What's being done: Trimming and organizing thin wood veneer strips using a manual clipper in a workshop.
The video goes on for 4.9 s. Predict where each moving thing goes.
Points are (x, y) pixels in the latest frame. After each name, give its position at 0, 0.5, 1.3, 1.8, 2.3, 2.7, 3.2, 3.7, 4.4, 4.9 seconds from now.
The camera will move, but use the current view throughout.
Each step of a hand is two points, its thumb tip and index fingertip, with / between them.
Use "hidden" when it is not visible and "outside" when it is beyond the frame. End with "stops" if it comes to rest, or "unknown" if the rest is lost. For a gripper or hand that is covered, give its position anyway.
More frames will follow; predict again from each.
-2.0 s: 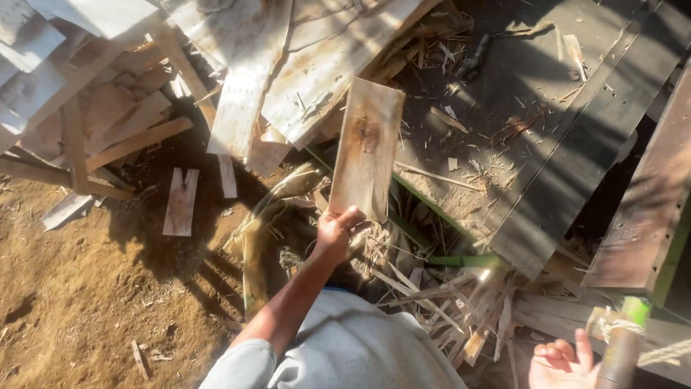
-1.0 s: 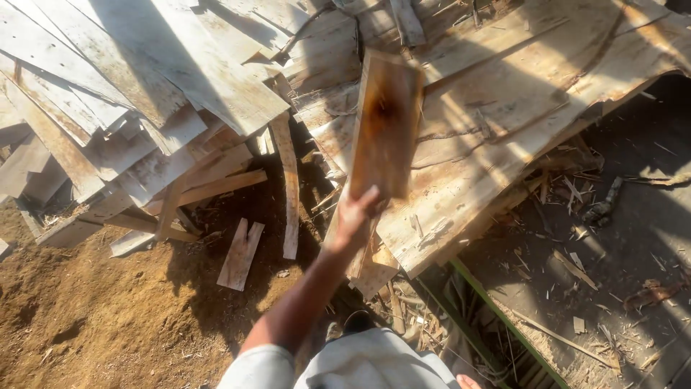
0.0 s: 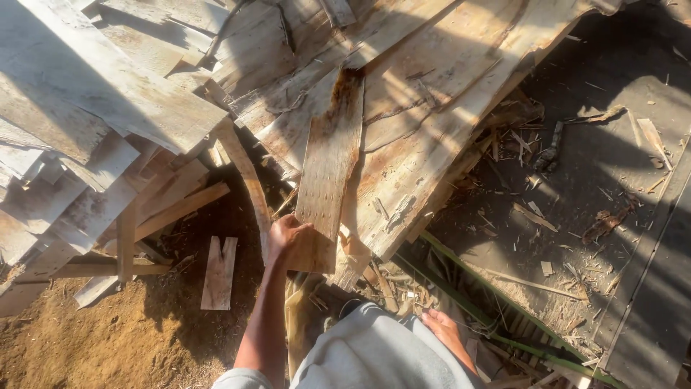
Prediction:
speckled veneer strip with orange tip: (327, 173) (470, 64) (297, 248) (423, 116) (470, 119) (517, 169) (551, 204) (484, 178) (421, 190) (444, 205)
tan veneer strip with bark edge: hidden hidden (498, 168) (498, 168) (498, 168) (496, 159) (496, 203) (493, 194) (490, 193) (493, 166)
left hand: (312, 225)/(299, 227) (306, 250)/(313, 239) (222, 262)/(238, 252) (433, 113)/(474, 81) (426, 243)/(421, 219) (440, 234)/(446, 234) (452, 269)/(461, 252) (451, 273)/(450, 262) (424, 278)/(432, 276) (430, 289)/(437, 278)
right hand: (426, 314)/(426, 310) (428, 241)/(423, 228) (454, 266)/(479, 246) (434, 259)/(437, 254) (464, 236)/(464, 245) (464, 247)/(460, 245) (489, 300)/(510, 290) (459, 309)/(463, 297) (439, 291)/(458, 283) (458, 294)/(472, 301)

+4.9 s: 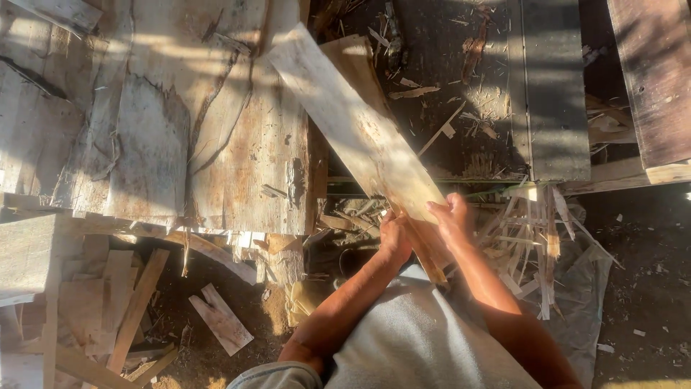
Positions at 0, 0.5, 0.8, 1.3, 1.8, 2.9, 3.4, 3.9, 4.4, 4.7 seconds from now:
speckled veneer strip with orange tip: (362, 135) (385, 142) (409, 146) (429, 182) (417, 180) (425, 209) (425, 196) (429, 119) (420, 103) (408, 123)
tan veneer strip with bark edge: (362, 81) (384, 85) (411, 84) (445, 129) (436, 154) (520, 188) (492, 177) hidden hidden hidden
green clipper blade lever with handle: (653, 70) (653, 70) (653, 70) (653, 70) (653, 70) (653, 70) (653, 70) hidden outside outside
left hand: (404, 215)/(404, 201) (417, 212)/(420, 201) (399, 169)/(417, 170) (398, 143)/(401, 144) (393, 166)/(399, 164) (412, 227)/(350, 239) (396, 210)/(404, 209) (438, 125)/(437, 130) (429, 111)/(421, 115) (415, 128)/(410, 128)
right hand: (428, 204)/(444, 199) (438, 199)/(445, 195) (482, 205)/(482, 185) (497, 228)/(489, 209) (443, 217)/(451, 188) (467, 240)/(453, 210) (459, 221)/(456, 200) outside/(677, 226) (657, 246)/(662, 225) (560, 241)/(561, 232)

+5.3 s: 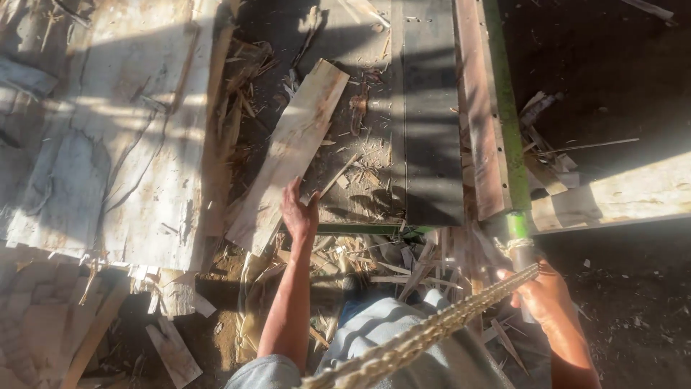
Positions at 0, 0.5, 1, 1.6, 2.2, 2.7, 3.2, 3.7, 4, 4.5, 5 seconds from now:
speckled veneer strip with orange tip: (289, 153) (301, 140) (232, 111) (190, 91) stops
tan veneer strip with bark edge: (297, 157) (308, 148) (308, 148) (299, 145) (413, 138) (447, 144) (451, 126) (452, 129) (417, 150) (174, 132) hidden
green clipper blade lever with handle: (491, 108) (473, 109) (463, 106) (485, 99) (530, 108) (554, 121) (561, 120) (512, 124) (504, 116) (474, 107) (449, 100)
left hand: (322, 193)/(297, 178) (277, 235)/(263, 214) (209, 197)/(212, 193) (267, 230)/(271, 209) (388, 216)/(389, 210) (427, 215)/(420, 199) (431, 197)/(424, 172) (434, 202)/(424, 180) (397, 226)/(391, 210) (226, 209)/(223, 191) (212, 159)/(219, 159)
right hand: (502, 273)/(509, 276) (503, 271)/(515, 266) (507, 270)/(517, 260) (504, 272)/(515, 266) (506, 272)/(508, 270) (508, 273)/(518, 247) (516, 268)/(532, 241) (485, 277)/(494, 265) (492, 276)/(503, 266) unknown

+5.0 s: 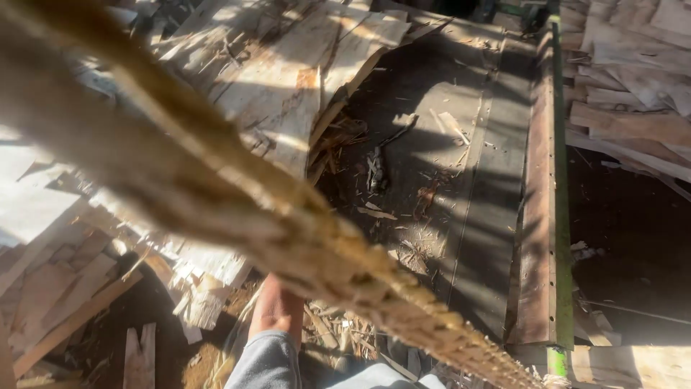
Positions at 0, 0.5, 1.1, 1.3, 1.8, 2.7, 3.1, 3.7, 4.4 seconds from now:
speckled veneer strip with orange tip: (294, 124) (321, 162) (370, 210) (415, 214) (490, 258) (505, 240) (504, 247) (447, 261) (449, 245)
green clipper blade lever with handle: (557, 237) (552, 229) (570, 244) (579, 248) (593, 261) (604, 277) (548, 253) (576, 262) (594, 267)
left hand: (300, 189)/(302, 190) (330, 218)/(334, 216) (359, 278)/(363, 281) (412, 309)/(406, 302) (463, 331)/(457, 330) (479, 306)/(476, 303) (478, 311)/(474, 307) (392, 289)/(391, 280) (406, 208)/(397, 192)

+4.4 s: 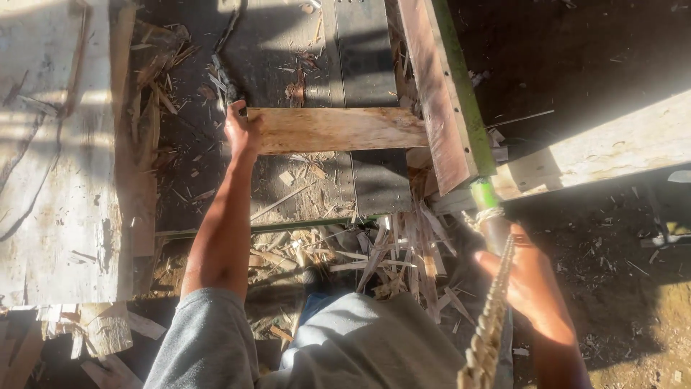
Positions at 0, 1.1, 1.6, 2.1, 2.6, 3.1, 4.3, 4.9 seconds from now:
speckled veneer strip with orange tip: (337, 130) (320, 184) (188, 250) hidden hidden hidden hidden hidden
green clipper blade lever with handle: (445, 92) (395, 94) hidden hidden hidden hidden (355, 55) (355, 55)
short wide veneer piece with jagged end: outside outside outside outside outside outside outside (34, 267)
long wide veneer sheet with wavy edge: outside outside outside outside outside (23, 101) outside outside
left hand: (263, 118)/(243, 104) (301, 244)/(301, 232) (223, 313)/(218, 302) outside (104, 276)/(80, 290) (78, 259)/(82, 267) (78, 274)/(112, 274) (196, 311)/(213, 295)
right hand: (477, 253)/(489, 237) (462, 231)/(469, 222) unknown

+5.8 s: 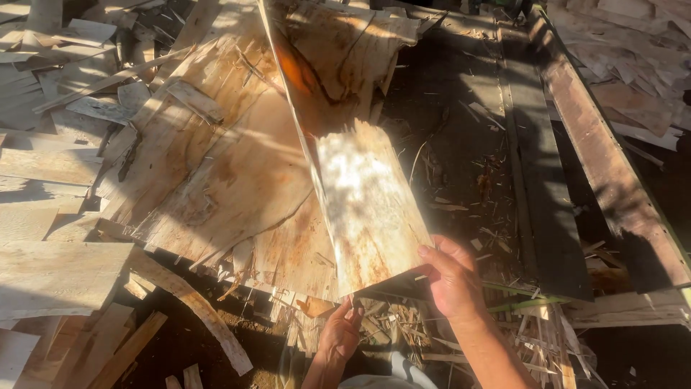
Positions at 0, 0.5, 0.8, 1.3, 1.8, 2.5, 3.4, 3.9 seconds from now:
short wide veneer piece with jagged end: (370, 209) (521, 244) (494, 287) (467, 197) (405, 183) stops
long wide veneer sheet with wavy edge: (297, 92) (290, 131) (296, 161) (296, 161) (287, 153) (299, 134) (310, 111) (461, 119)
left hand: (346, 299)/(353, 297) (307, 272)/(309, 270) (266, 298)/(291, 275) (285, 296)/(257, 298) (297, 295)/(294, 299) (324, 279)/(319, 274) (324, 228)/(323, 239) (423, 252)/(423, 254)
right hand: (422, 250)/(415, 242) (529, 313)/(533, 304) (502, 332)/(507, 317) (479, 255)/(490, 241) (380, 259)/(357, 263) (339, 238)/(339, 220) (345, 196)/(357, 175) (466, 246)/(476, 231)

